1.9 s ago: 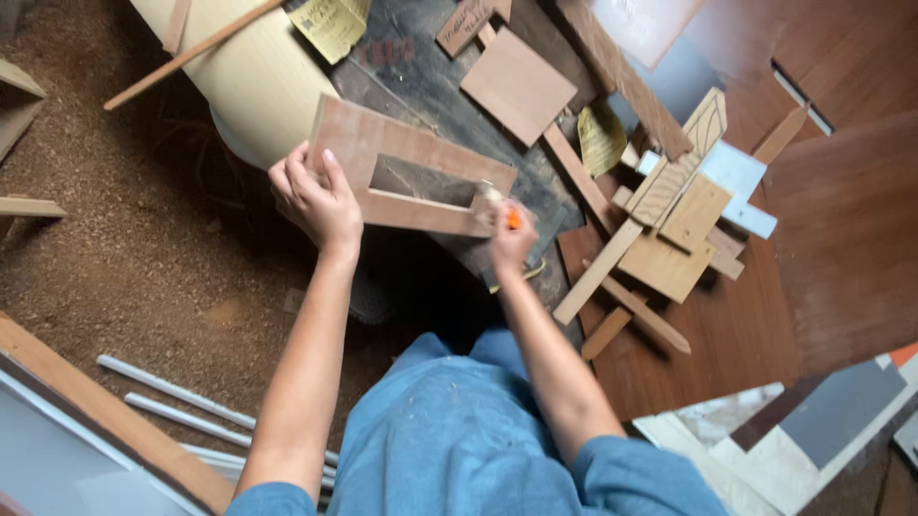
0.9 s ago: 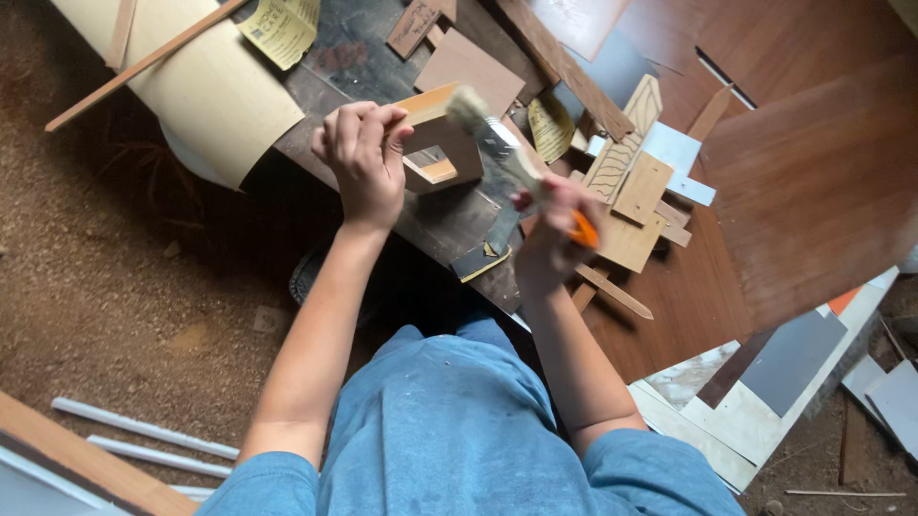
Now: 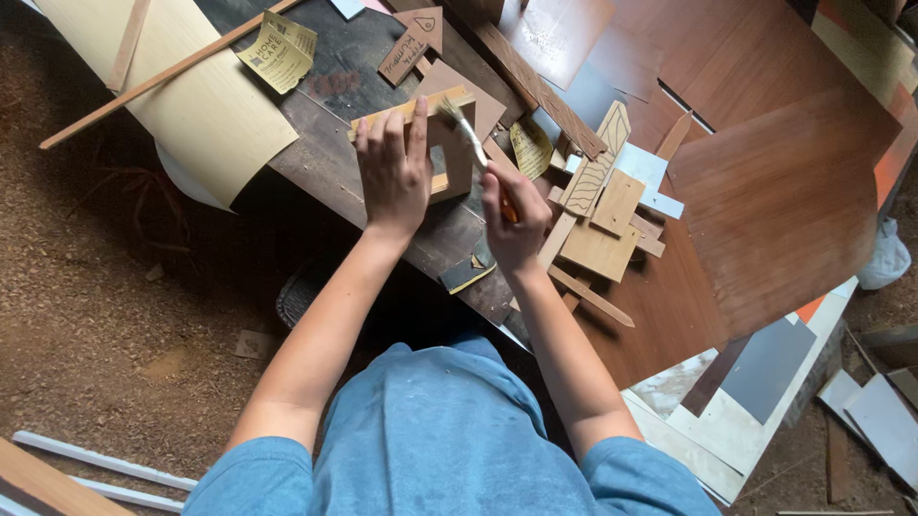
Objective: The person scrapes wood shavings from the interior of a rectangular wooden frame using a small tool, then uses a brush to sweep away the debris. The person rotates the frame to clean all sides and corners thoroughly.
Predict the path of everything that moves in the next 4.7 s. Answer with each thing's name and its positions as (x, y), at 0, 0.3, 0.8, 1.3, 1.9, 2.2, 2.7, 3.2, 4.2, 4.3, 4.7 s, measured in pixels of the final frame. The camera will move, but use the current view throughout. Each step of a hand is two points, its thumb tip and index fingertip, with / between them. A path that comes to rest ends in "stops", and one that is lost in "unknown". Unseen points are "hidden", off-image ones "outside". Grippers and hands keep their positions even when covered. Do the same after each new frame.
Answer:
rectangular wooden frame: (427, 143) (440, 156) (434, 159) (426, 142) (414, 164) (403, 156) (383, 152) (381, 144) (410, 151) (417, 144) (442, 155)
orange-handled paintbrush: (478, 152) (517, 202) (552, 148) (415, 193) (496, 200) (469, 168) (462, 213) (451, 258) (519, 159) (478, 164) (475, 184)
left hand: (424, 147)/(416, 102) (424, 143)/(431, 115) (438, 145)/(422, 120) (445, 156)/(411, 98) (447, 145)/(384, 123) (414, 141)/(369, 96) (355, 110)/(329, 70) (337, 110)/(327, 88) (374, 114)/(380, 101) (395, 116)/(398, 100) (422, 151)/(425, 125)
right hand: (493, 181)/(493, 171) (523, 202)/(519, 197) (557, 160)/(552, 158) (440, 215)/(438, 206) (505, 187)/(499, 188) (498, 193)/(493, 183) (478, 217)/(475, 222) (457, 256)/(462, 256) (531, 164)/(528, 168) (485, 169)/(481, 175) (494, 200)/(497, 187)

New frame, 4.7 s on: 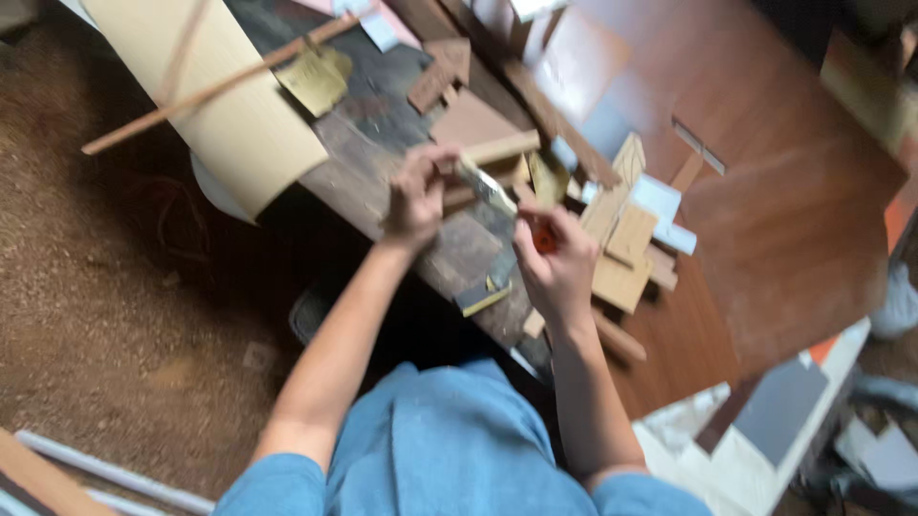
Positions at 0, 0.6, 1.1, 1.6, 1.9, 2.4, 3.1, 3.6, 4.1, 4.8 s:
rectangular wooden frame: (470, 172) (453, 162) (447, 168) (449, 166) (451, 170) (470, 165) (470, 160) (477, 159) (469, 166) (476, 175)
orange-handled paintbrush: (503, 202) (561, 164) (484, 195) (491, 191) (505, 194) (455, 216) (449, 211) (557, 177) (609, 169) (584, 194)
left hand: (451, 167)/(456, 143) (430, 155)/(421, 140) (426, 151)/(418, 138) (428, 150)/(421, 135) (428, 151)/(422, 136) (435, 145)/(434, 131) (443, 145)/(439, 127) (448, 147)/(447, 127) (440, 154)/(439, 133) (451, 168)/(449, 146)
right hand: (521, 219)/(525, 206) (568, 165)/(570, 161) (496, 202)/(490, 201) (505, 201)/(496, 200) (516, 204)/(513, 200) (474, 220)/(470, 215) (461, 227)/(462, 226) (568, 186)/(559, 180) (624, 169)/(615, 168) (597, 197)/(594, 192)

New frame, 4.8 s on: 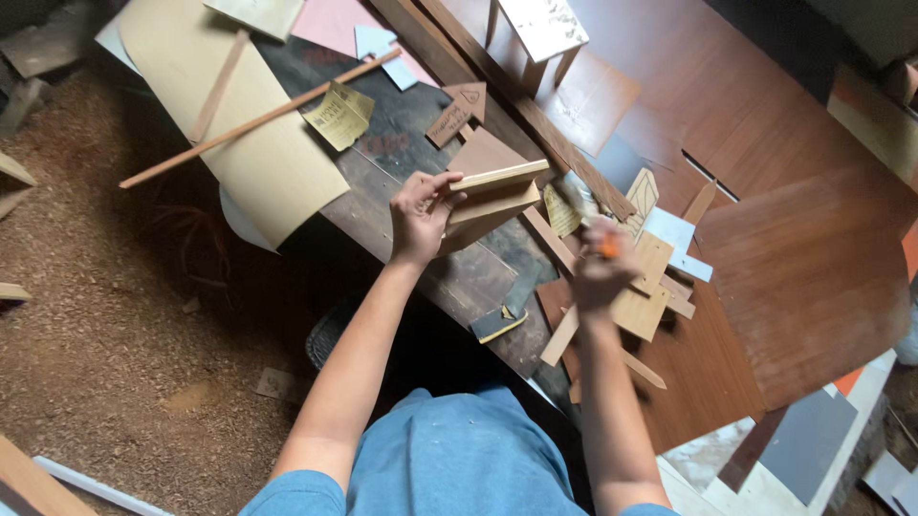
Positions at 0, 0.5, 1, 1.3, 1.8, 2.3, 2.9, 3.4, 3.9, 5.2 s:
rectangular wooden frame: (485, 201) (497, 196) (498, 204) (501, 198) (487, 197) (491, 184) (484, 191) (472, 174) (471, 171) (478, 186)
orange-handled paintbrush: (591, 218) (449, 251) (644, 252) (582, 211) (633, 188) (546, 229) (581, 190) (549, 240) (531, 146) (514, 232)
left hand: (461, 193)/(459, 173) (469, 188)/(470, 171) (483, 177)/(485, 158) (498, 179)/(504, 166) (489, 162)/(489, 152) (497, 145)/(484, 144) (499, 169)/(501, 151) (452, 152)/(459, 118) (453, 149)/(463, 114) (466, 181)/(484, 146)
right hand: (604, 221)/(601, 216) (475, 277)/(471, 274) (657, 273)/(652, 265) (598, 204)/(582, 202) (656, 182)/(642, 184) (561, 235)/(549, 233) (621, 206)/(601, 202) (550, 231)/(552, 230) (558, 190)/(549, 176) (521, 244)/(513, 261)

